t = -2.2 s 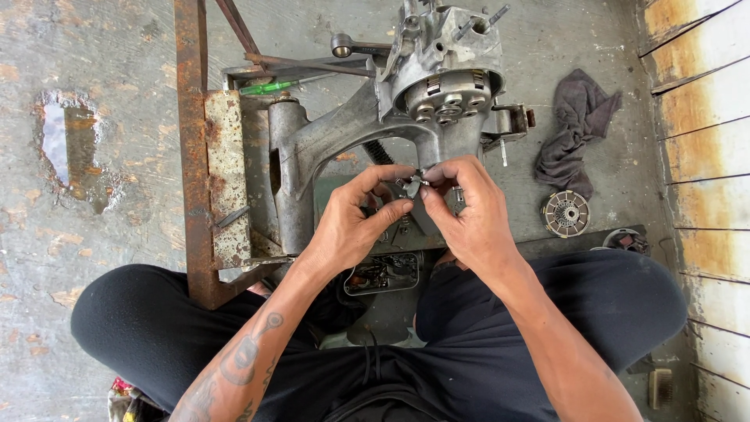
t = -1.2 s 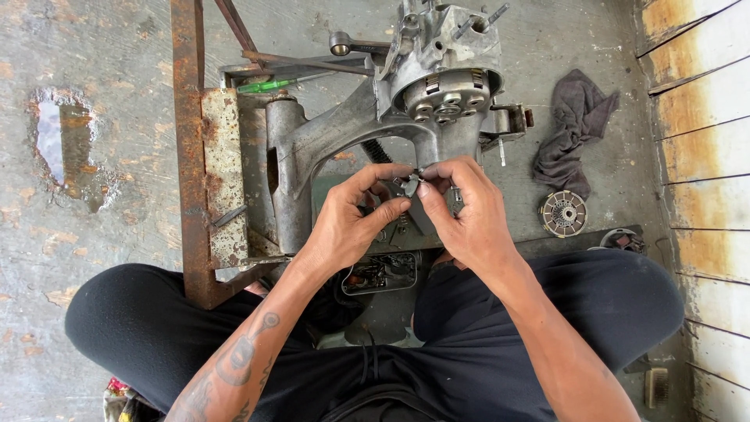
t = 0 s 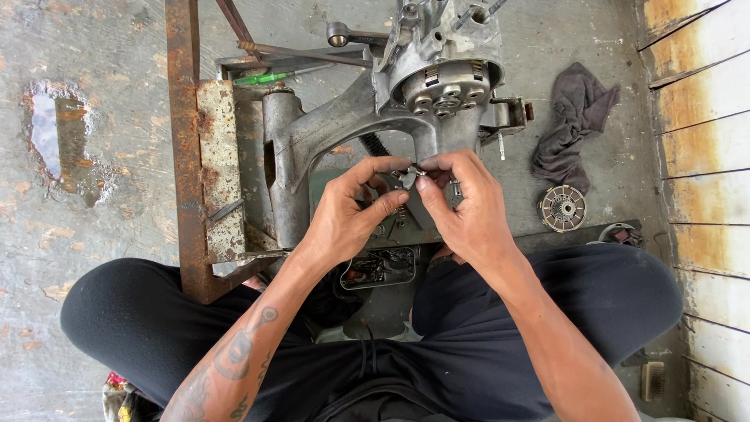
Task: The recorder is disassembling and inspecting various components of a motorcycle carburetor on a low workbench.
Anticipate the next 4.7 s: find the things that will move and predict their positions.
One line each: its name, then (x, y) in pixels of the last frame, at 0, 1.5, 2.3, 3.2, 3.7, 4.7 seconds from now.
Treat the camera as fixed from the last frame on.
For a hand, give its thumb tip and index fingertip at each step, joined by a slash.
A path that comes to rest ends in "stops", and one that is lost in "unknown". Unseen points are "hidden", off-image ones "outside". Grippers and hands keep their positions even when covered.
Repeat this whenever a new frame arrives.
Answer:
small grey metal lever part: (407, 177) (408, 178) (402, 170) (387, 170) (390, 179) (396, 170)
small steel pin: (418, 171) (419, 171) (417, 174) (418, 170) (404, 183) (406, 181)
left hand: (406, 199)/(409, 165) (406, 198)/(407, 164) (395, 185)/(397, 157) (381, 171)/(392, 162) (380, 173)/(396, 168) (394, 188)/(404, 154)

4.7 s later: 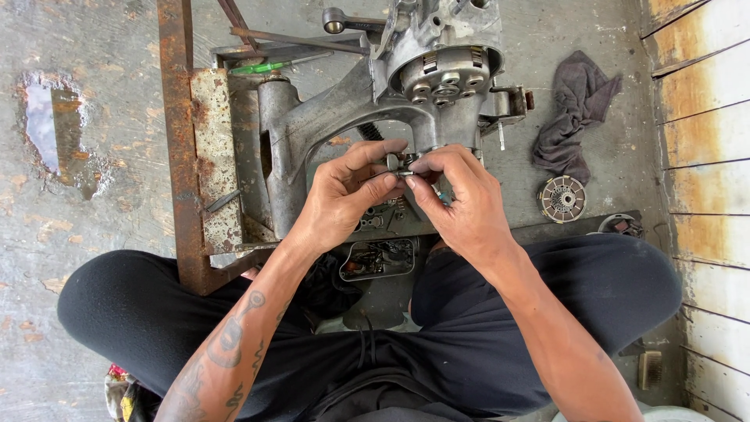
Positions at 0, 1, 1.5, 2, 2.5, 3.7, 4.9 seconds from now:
right hand: (409, 179)/(420, 167) (409, 183)/(413, 182) (409, 176)/(415, 180) (412, 178)/(414, 179) (413, 172)/(411, 183) (411, 177)/(410, 182) (412, 173)/(411, 189)

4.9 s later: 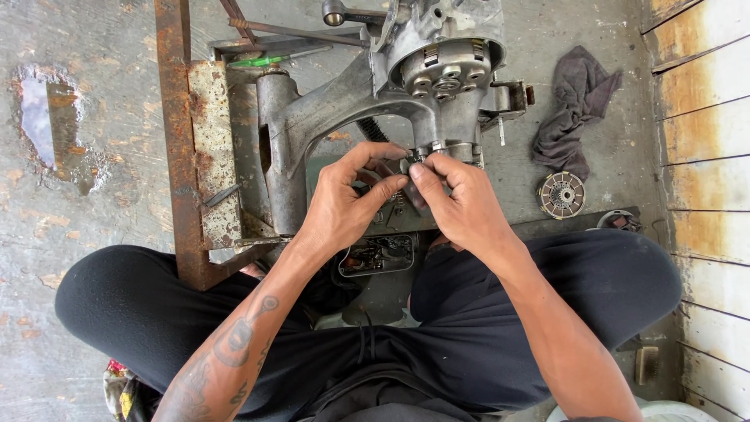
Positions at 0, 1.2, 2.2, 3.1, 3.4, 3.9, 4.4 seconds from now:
left hand: (403, 181)/(402, 154) (405, 179)/(400, 156) (399, 176)/(398, 157) (383, 160)/(388, 152) stops
right hand: (415, 170)/(414, 185) (417, 168)/(413, 180) (419, 166)/(413, 179) (411, 175)/(412, 167) (400, 184)/(415, 162) stops

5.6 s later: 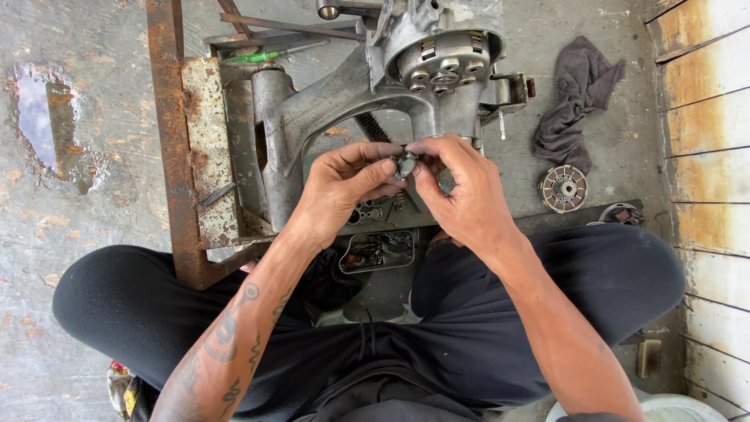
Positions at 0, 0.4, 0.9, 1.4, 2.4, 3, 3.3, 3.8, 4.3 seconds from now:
right hand: (418, 168)/(413, 149) (413, 173)/(404, 150) (417, 170)/(410, 154) (415, 170)/(408, 148) (402, 178)/(410, 166) (398, 181)/(409, 164) stops

